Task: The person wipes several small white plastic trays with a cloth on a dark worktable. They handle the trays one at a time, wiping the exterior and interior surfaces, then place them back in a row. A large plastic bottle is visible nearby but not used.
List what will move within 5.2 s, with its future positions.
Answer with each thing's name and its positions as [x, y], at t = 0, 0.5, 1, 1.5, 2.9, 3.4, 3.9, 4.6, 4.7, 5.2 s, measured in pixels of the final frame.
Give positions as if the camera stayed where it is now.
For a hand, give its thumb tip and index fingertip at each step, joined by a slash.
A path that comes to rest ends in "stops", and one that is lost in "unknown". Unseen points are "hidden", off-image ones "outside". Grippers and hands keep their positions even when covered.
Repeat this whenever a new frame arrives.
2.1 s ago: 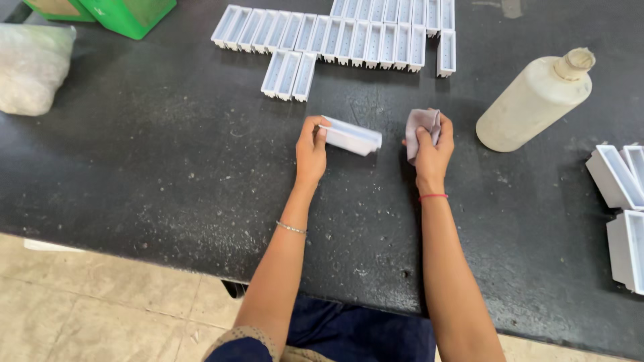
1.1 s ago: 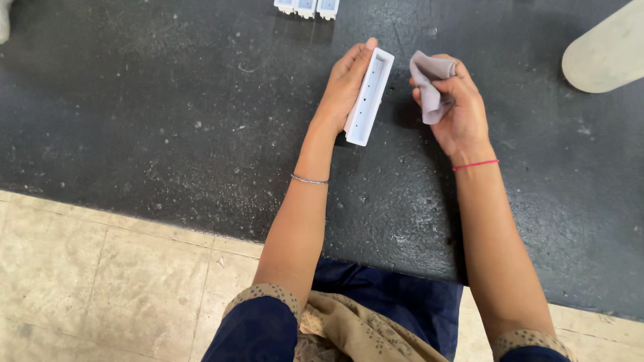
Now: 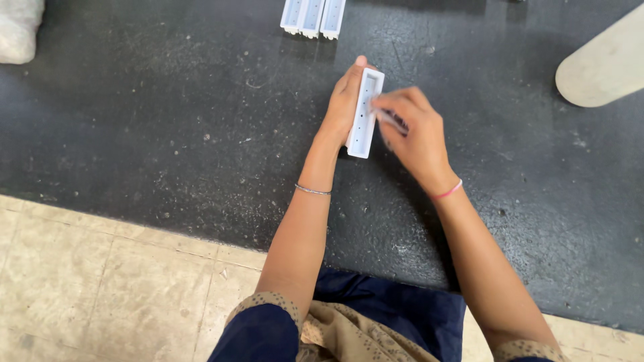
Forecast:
grey wiping cloth: [389, 119] [420, 123] [419, 107] [362, 165] [398, 123] [405, 112] [403, 113] [383, 163] [384, 168] [368, 177]
small white plastic tray: [365, 113] [357, 108] [383, 135] [353, 104] [345, 101] [352, 108] [380, 127] [337, 105] [335, 104] [332, 100]
left hand: [359, 60]/[377, 74] [346, 54]/[368, 83] [391, 77]/[400, 89] [332, 53]/[350, 71] [327, 49]/[350, 66] [342, 51]/[363, 70] [389, 69]/[398, 89] [317, 52]/[343, 64] [315, 53]/[342, 65] [308, 50]/[340, 62]
right hand: [383, 117]/[376, 99] [411, 121]/[410, 102] [413, 98]/[415, 80] [368, 169]/[350, 162] [395, 127]/[386, 114] [400, 109]/[397, 90] [395, 110]/[396, 89] [384, 169]/[368, 162] [380, 174]/[366, 168] [367, 186]/[350, 170]

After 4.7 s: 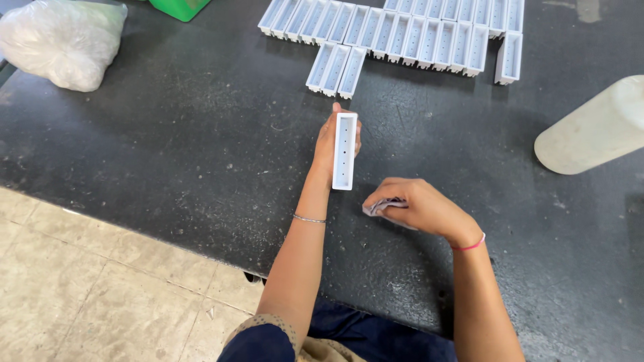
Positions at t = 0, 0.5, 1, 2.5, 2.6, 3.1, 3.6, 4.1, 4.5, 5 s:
grey wiping cloth: [383, 208] [369, 215] [364, 195] [326, 184] [332, 185] [363, 143] [359, 120] [371, 186] [372, 190] [375, 191]
small white plastic tray: [344, 151] [341, 147] [348, 142] [378, 79] stops
small white plastic tray: [352, 71] [352, 71] [352, 71] [352, 71] [352, 71] [352, 71] [355, 75] [349, 139] [355, 136] [359, 139]
left hand: [332, 108]/[353, 120] [326, 105]/[352, 117] [326, 109]/[346, 114] [322, 111]/[325, 107] [323, 111]/[325, 108] [322, 110]/[324, 108] [323, 109]/[325, 106] [327, 106]/[333, 106] [335, 106]/[348, 111] [346, 107]/[375, 120]
right hand: [380, 213]/[367, 206] [367, 223]/[353, 206] [358, 197]/[354, 168] [304, 178]/[315, 133] [304, 167]/[316, 129] [356, 135]/[364, 108] [351, 111]/[358, 99] [364, 178]/[367, 165] [365, 180]/[370, 169] [366, 183]/[371, 164]

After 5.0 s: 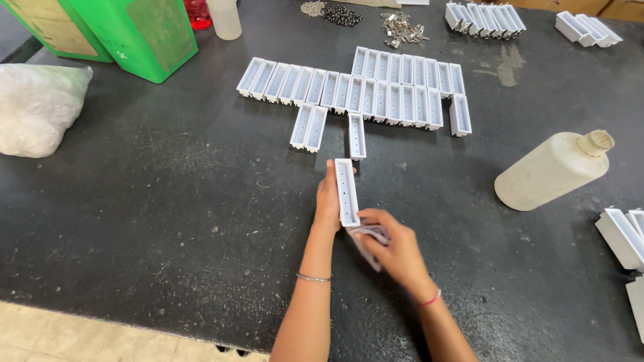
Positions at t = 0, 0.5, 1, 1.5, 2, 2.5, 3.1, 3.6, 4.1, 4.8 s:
grey wiping cloth: [369, 242] [409, 217] [411, 206] [354, 236] [362, 246] [360, 248] [361, 230] [393, 214] [370, 225] [362, 254]
small white plastic tray: [347, 192] [394, 206] [414, 219] [383, 200] [357, 197] [351, 195] [364, 199] [412, 215] [388, 205] [341, 192]
left hand: [328, 162]/[355, 171] [361, 171]/[381, 189] [376, 184]/[384, 191] [341, 167]/[353, 174] [314, 162]/[337, 165] [311, 160]/[335, 162] [332, 163]/[347, 169] [368, 179]/[381, 189] [347, 169]/[359, 176] [302, 158]/[328, 159]
right hand: [360, 235]/[362, 216] [412, 203]/[413, 192] [408, 203]/[414, 187] [369, 242]/[352, 231] [369, 250]/[357, 241] [364, 250]/[354, 240] [356, 229]/[355, 215] [391, 211]/[394, 198] [373, 226]/[368, 216] [362, 252]/[349, 242]

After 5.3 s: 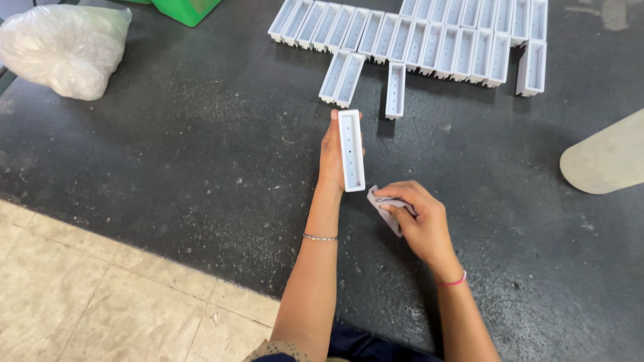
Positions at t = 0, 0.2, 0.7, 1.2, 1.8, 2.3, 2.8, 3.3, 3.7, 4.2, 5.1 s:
grey wiping cloth: [389, 208] [392, 199] [456, 180] [392, 195] [439, 185] [453, 182] [448, 186] [436, 187] [383, 211] [411, 199] [425, 142]
small white plastic tray: [351, 151] [371, 157] [419, 197] [399, 174] [405, 179] [417, 192] [403, 180] [372, 157] [368, 151] [405, 147] [410, 95]
left hand: [332, 115]/[360, 117] [356, 117]/[378, 125] [426, 154]/[441, 169] [392, 132]/[406, 146] [405, 139]/[416, 145] [432, 155]/[435, 159] [401, 134]/[418, 150] [356, 119]/[383, 126] [342, 122]/[364, 123] [373, 127]/[373, 122] [363, 120]/[363, 115]
right hand: [389, 206]/[381, 193] [389, 198]/[386, 182] [454, 181]/[458, 166] [404, 202]/[390, 188] [436, 182]/[441, 168] [451, 176]/[457, 164] [449, 173]/[455, 165] [435, 174]/[440, 164] [376, 209]/[376, 183] [407, 190]/[413, 178] [418, 133]/[432, 115]

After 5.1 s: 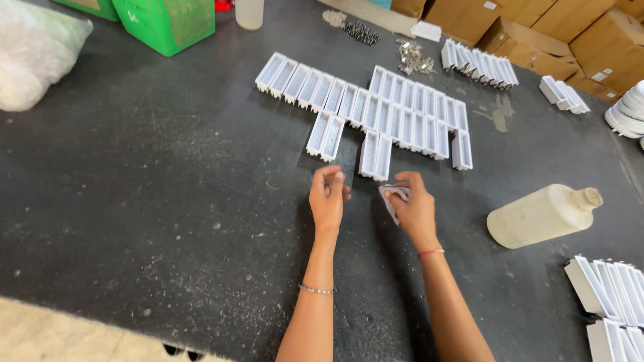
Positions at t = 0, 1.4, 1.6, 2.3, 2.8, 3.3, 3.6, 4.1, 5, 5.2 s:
grey wiping cloth: [393, 199] [342, 206] stops
small white plastic tray: [369, 154] [376, 163] [418, 186] [460, 192] [460, 192] [462, 188] [448, 188] [450, 169] [455, 144] [455, 144]
small white plastic tray: [382, 158] [390, 166] [433, 188] [479, 187] [474, 153] stops
right hand: [388, 191]/[399, 177] [385, 177]/[394, 179] [427, 201]/[435, 205] [476, 190]/[477, 196] [476, 159]/[471, 155] [452, 196]/[463, 195] [444, 205]/[452, 198] [443, 180]/[453, 176] [432, 185]/[442, 178] [415, 203]/[424, 192]

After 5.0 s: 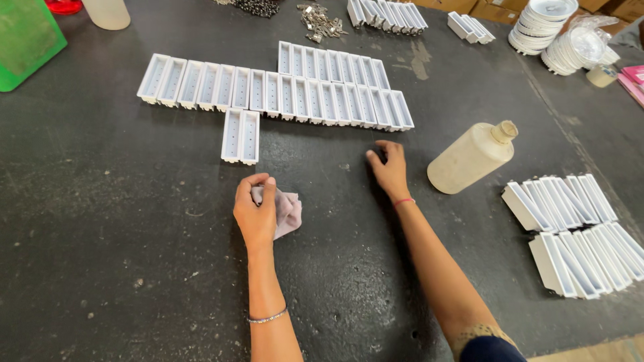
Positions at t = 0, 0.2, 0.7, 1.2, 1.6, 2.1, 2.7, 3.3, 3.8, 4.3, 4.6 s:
grey wiping cloth: [284, 210] [285, 210] [314, 205] [311, 201] [338, 200] [326, 200] [322, 205] [322, 195] [308, 195] [310, 192] [326, 203]
left hand: [270, 181]/[265, 178] [269, 180]/[265, 177] [299, 179]/[306, 169] [285, 178]/[306, 162] [310, 182]/[311, 170] [312, 188]/[304, 189] [310, 188]/[308, 187] [303, 184]/[313, 175] [278, 185]/[306, 174] [280, 184]/[307, 168] [308, 185]/[302, 167]
right hand: [370, 153]/[378, 143] [358, 178]/[364, 164] [311, 223]/[318, 187] [313, 223]/[315, 194] [347, 193]/[343, 184] [354, 193]/[360, 175] [331, 199]/[328, 182] [326, 206]/[330, 192] [314, 216]/[317, 201] [319, 213]/[312, 190] [332, 196]/[330, 182]

